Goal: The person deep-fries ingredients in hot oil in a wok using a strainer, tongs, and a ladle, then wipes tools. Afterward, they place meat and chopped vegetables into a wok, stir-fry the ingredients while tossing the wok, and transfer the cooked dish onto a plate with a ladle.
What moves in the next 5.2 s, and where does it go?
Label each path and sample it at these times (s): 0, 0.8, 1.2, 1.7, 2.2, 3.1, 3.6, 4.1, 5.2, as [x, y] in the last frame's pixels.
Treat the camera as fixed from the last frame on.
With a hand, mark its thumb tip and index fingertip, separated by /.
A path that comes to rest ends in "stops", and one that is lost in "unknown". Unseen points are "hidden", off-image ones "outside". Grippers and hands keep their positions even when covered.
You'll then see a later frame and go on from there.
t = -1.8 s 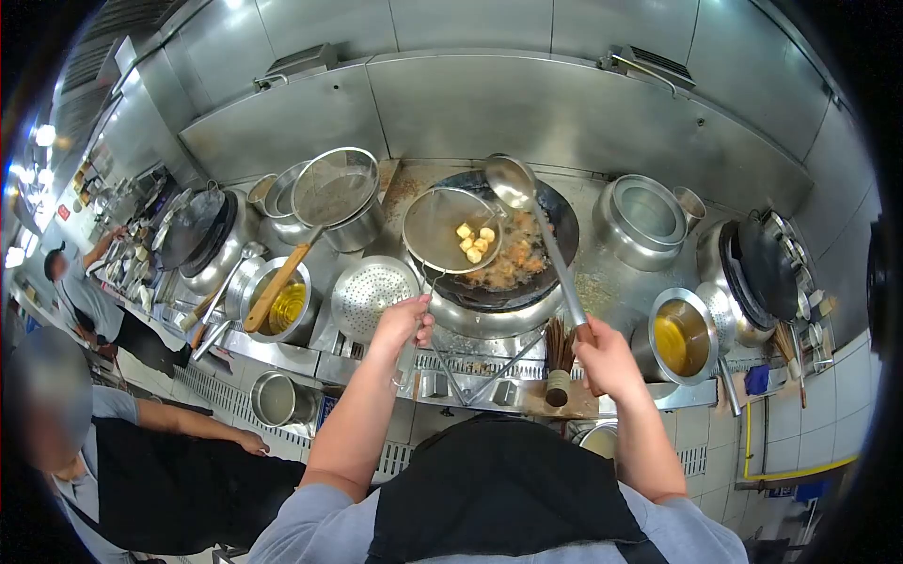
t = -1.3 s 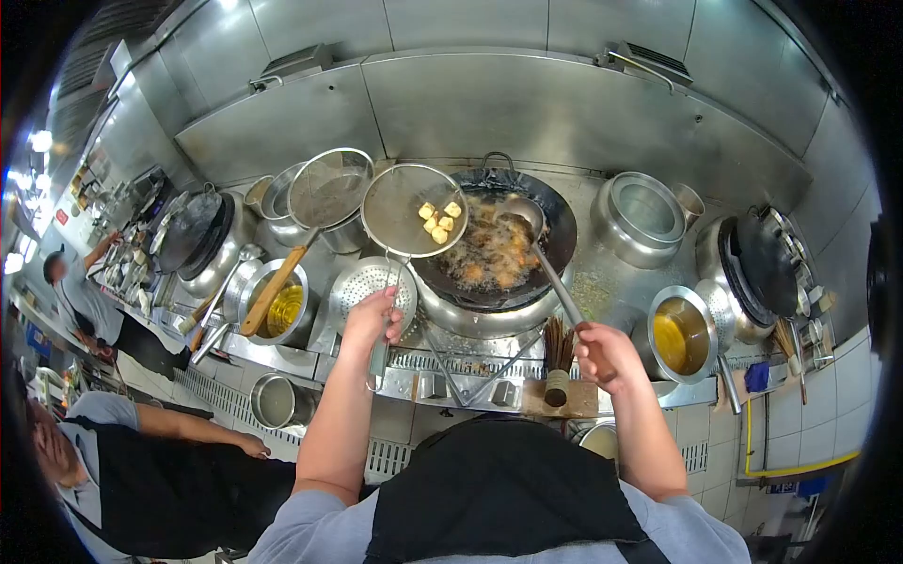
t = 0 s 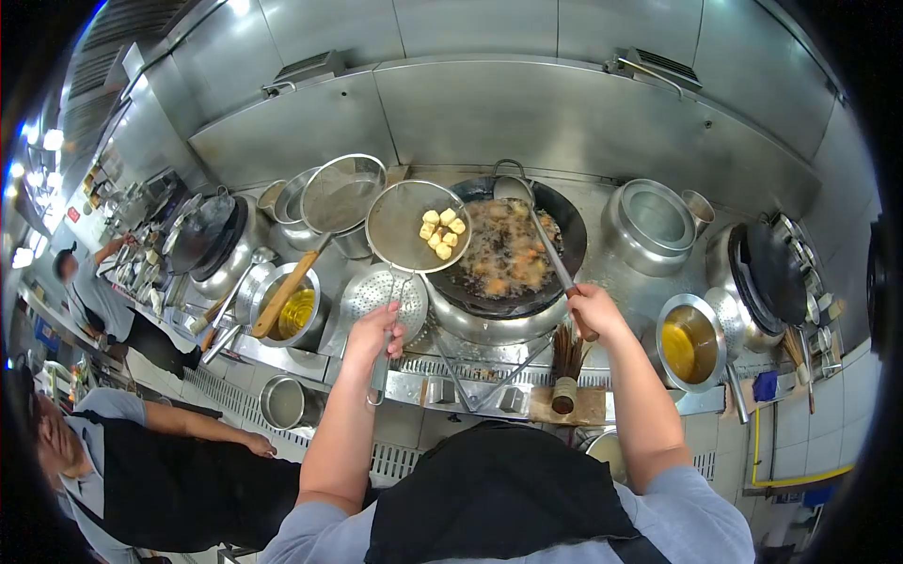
wire mesh strainer with metal handle: [411, 241] [400, 244] [405, 249] [462, 264] [449, 251] [414, 245] [409, 244] [453, 256] [412, 250]
steel ladle with wooden grip: [543, 240] [541, 264] [542, 290] [549, 271] [563, 260] [546, 300] [545, 320] [556, 260] [561, 273]
batch of fried tofu cubes: [442, 233] [430, 236] [435, 242] [497, 256] [468, 238] [434, 228] [429, 232] [479, 245] [438, 236]
left hand: [393, 312]/[398, 305] [384, 313]/[389, 304] [390, 316]/[395, 306] [435, 328]/[444, 321] [425, 307]/[431, 303] [393, 304]/[400, 296] [386, 304]/[394, 296] [427, 315]/[435, 308] [391, 315]/[397, 309]
right hand: [569, 300]/[566, 298] [585, 314]/[582, 317] [603, 348]/[578, 348] [575, 371]/[573, 350] [598, 379]/[600, 350] [600, 404]/[590, 384] [605, 381]/[582, 379] [583, 350]/[580, 332] [604, 323]/[588, 323]

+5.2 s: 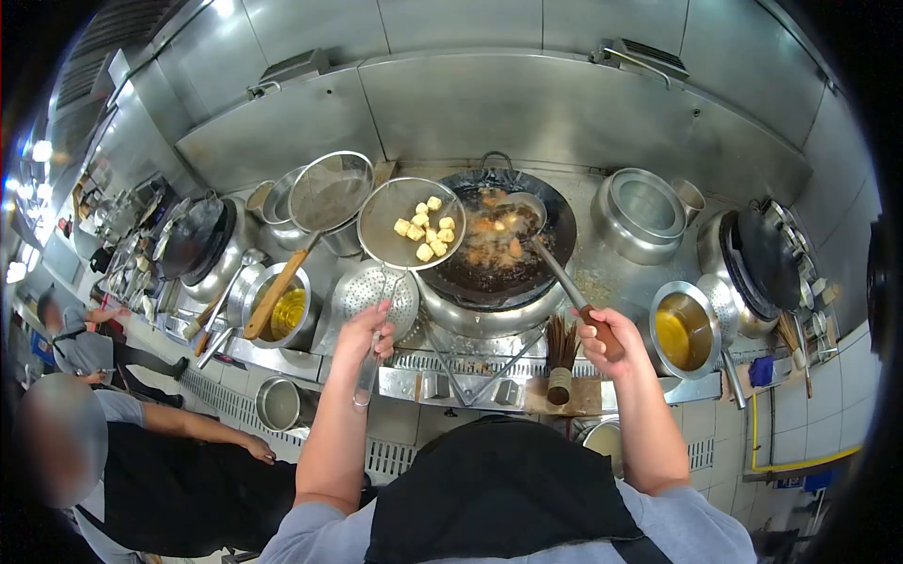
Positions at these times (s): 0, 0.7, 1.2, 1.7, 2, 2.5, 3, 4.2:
wire mesh strainer with metal handle: [401, 245] [452, 257] [439, 240] [391, 221] [396, 225] [443, 260] [421, 205] [410, 211]
steel ladle with wooden grip: [552, 264] [545, 252] [528, 242] [555, 264] [552, 270] [548, 261] [547, 217] [558, 251]
batch of fried tofu cubes: [426, 230] [481, 248] [459, 223] [409, 201] [413, 206] [464, 249] [441, 184] [432, 193]
left hand: [381, 311]/[387, 305] [428, 315]/[437, 311] [414, 295]/[420, 291] [368, 282]/[375, 274] [372, 287]/[379, 280] [423, 318]/[429, 309] [385, 261]/[395, 255] [383, 264]/[391, 261]
right hand: [596, 313]/[580, 313] [590, 333]/[573, 324] [569, 352]/[571, 321] [588, 354]/[586, 336] [592, 342]/[582, 339] [590, 337]/[576, 330] [571, 294]/[565, 287] [602, 314]/[596, 313]

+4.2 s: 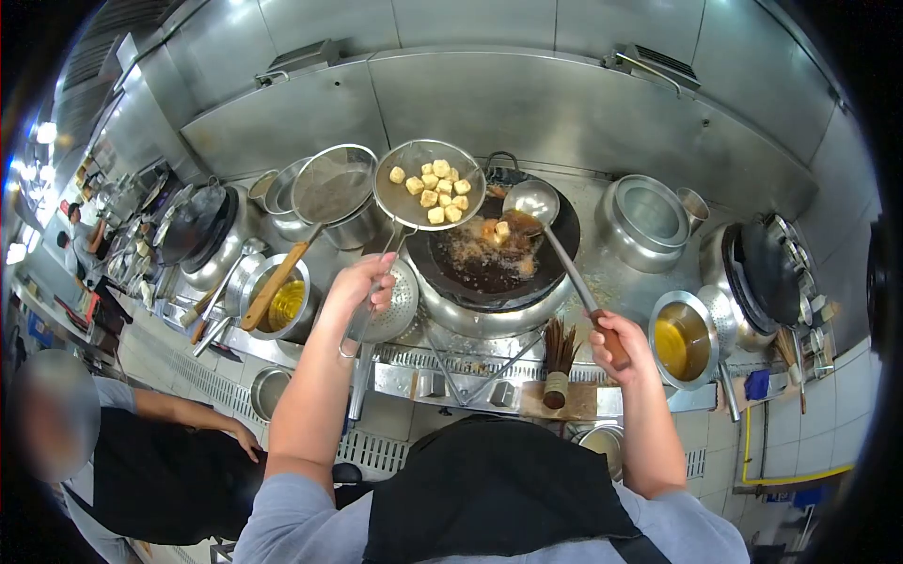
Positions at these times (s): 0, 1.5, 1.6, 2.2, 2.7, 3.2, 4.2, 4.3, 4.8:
wire mesh strainer with metal handle: [415, 207] [402, 236] [400, 235] [393, 231] [441, 264] [424, 242] [399, 202] [398, 213] [437, 261]
steel ladle with wooden grip: [562, 255] [554, 267] [544, 277] [525, 303] [540, 263] [546, 227] [506, 260] [516, 261] [558, 267]
batch of fried tofu cubes: [437, 190] [424, 220] [423, 218] [415, 212] [466, 251] [450, 221] [423, 180] [421, 191] [464, 247]
left hand: [385, 260]/[393, 258] [374, 298]/[381, 289] [372, 295]/[379, 287] [365, 292]/[372, 282] [410, 319]/[417, 313] [393, 299]/[400, 294] [368, 257]/[375, 253] [366, 267]/[373, 263] [410, 314]/[417, 307]
right hand: [603, 321]/[596, 319] [596, 364]/[591, 351] [592, 368]/[583, 357] [583, 359]/[563, 360] [573, 352]/[565, 343] [585, 341]/[587, 303] [544, 298]/[530, 300] [559, 301]/[541, 303] [594, 329]/[580, 324]

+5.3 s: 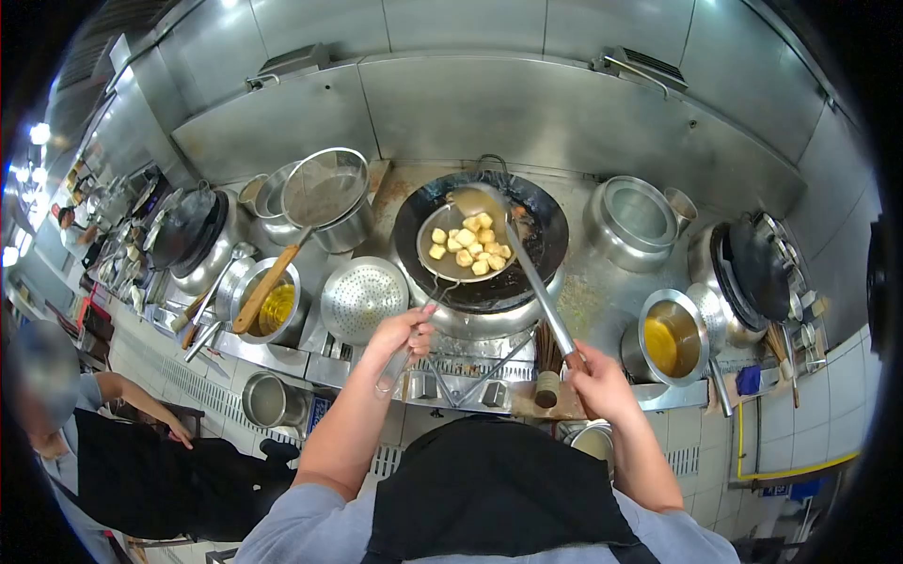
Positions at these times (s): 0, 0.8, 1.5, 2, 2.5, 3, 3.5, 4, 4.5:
wire mesh strainer with metal handle: [450, 264] [383, 200] [386, 221] [386, 224] [383, 231] [387, 252] [426, 270] [429, 268] [435, 274]
steel ladle with wooden grip: [529, 269] [505, 266] [530, 287] [524, 252] [521, 299] [532, 302] [533, 269] [539, 270] [528, 269]
batch of fried tofu cubes: [474, 245] [404, 176] [408, 200] [411, 203] [404, 209] [409, 235] [451, 255] [455, 250] [461, 260]
fried meat piece: hidden hidden hidden hidden hidden hidden hidden [488, 222] [467, 239]
left hand: [425, 311]/[433, 309] [351, 256]/[361, 251] [353, 276]/[361, 270] [355, 281]/[363, 275] [352, 289]/[360, 280] [362, 311]/[368, 304] [402, 323]/[409, 317] [405, 317]/[412, 312] [407, 317]/[414, 313]
right hand: [568, 374]/[565, 341] [532, 307]/[524, 305] [578, 381]/[571, 370] [543, 323]/[542, 321] [584, 355]/[559, 352] [595, 367]/[568, 360] [567, 363]/[552, 347] [574, 372]/[560, 359] [571, 358]/[558, 350]

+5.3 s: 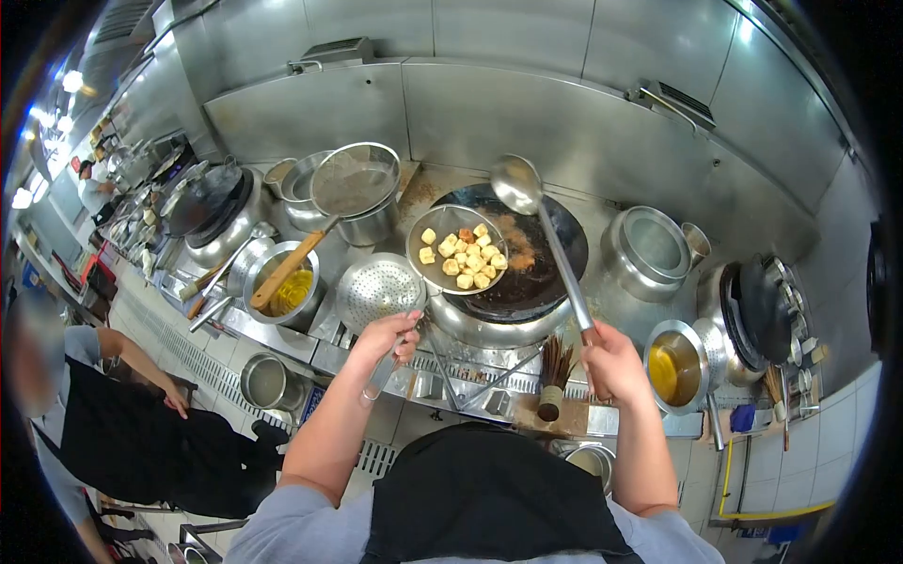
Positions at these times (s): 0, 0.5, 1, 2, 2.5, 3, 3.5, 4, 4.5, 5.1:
wire mesh strainer with metal handle: [440, 272] [463, 274] [421, 259] [397, 281] [387, 287] [339, 294] [345, 318] [329, 326] [327, 245] [366, 261]
steel ladle with wooden grip: [556, 251] [526, 268] [556, 265] [503, 223] [503, 223] [503, 223] [537, 264] [555, 277] [576, 265] [536, 296]
batch of fried tofu cubes: [467, 257] [485, 258] [447, 240] [411, 264] [405, 265] [357, 267] [368, 296] [345, 308] [385, 305] [385, 305]
fried meat piece: [467, 234] [484, 240] [434, 222] [433, 241] [455, 229] hidden hidden hidden hidden hidden
left hand: [410, 322]/[417, 316] [445, 312]/[449, 308] [398, 320]/[403, 312] [369, 355]/[381, 344] [359, 364]/[372, 351] [318, 381]/[326, 366] [320, 392]/[327, 381] [318, 393]/[324, 380] [314, 342]/[311, 328] [344, 367]/[347, 351]
right hand: [587, 352]/[580, 331] [553, 353]/[545, 337] [589, 348]/[595, 319] [447, 241]/[444, 231] [464, 230]/[472, 221] [690, 367]/[693, 374] [582, 335]/[585, 316] [579, 350]/[580, 351] [594, 346]/[594, 342] [570, 349]/[558, 348]

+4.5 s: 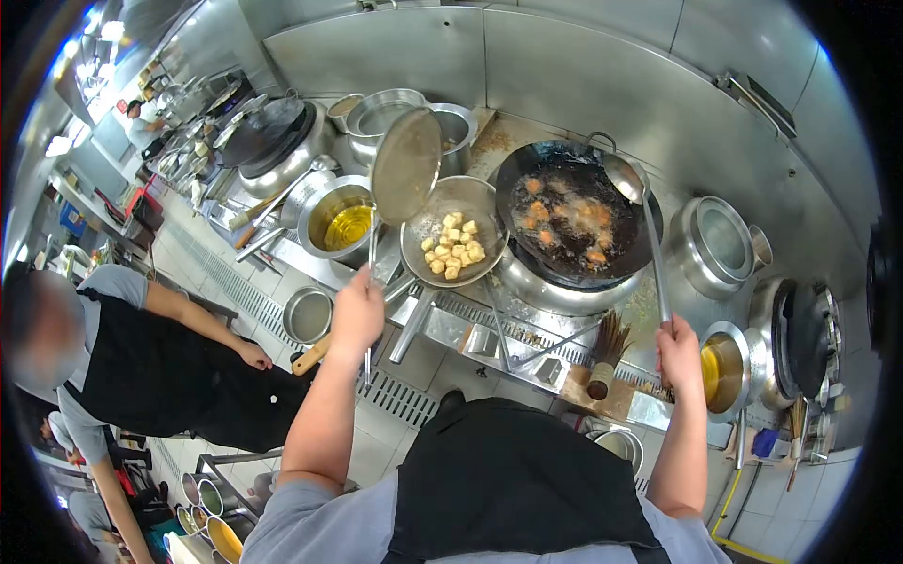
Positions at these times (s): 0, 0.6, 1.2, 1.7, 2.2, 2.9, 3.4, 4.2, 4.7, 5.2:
wire mesh strainer with metal handle: [401, 180] [441, 203] [439, 200] [525, 176] [659, 183] [631, 210] [669, 187] [625, 221] [608, 227] [627, 226]
steel ladle with wooden grip: [655, 244] [612, 268] [593, 265] [682, 342] [664, 349] stops
left hand: [374, 283]/[371, 267] [405, 313]/[409, 296] [406, 309]/[409, 292] [486, 279]/[497, 267] [657, 301]/[660, 298] [471, 422]/[476, 411] [409, 461]/[410, 455] [384, 494]/[382, 495] [381, 500]/[380, 496] [380, 500]/[377, 497]
right hand: [659, 332]/[659, 328] [639, 331]/[627, 327] [619, 364]/[614, 348] [648, 420]/[667, 403] [662, 353]/[651, 346] [668, 302]/[667, 306] [704, 281]/[701, 289] [694, 326]/[693, 329] [690, 336]/[691, 342] [701, 327]/[702, 332]

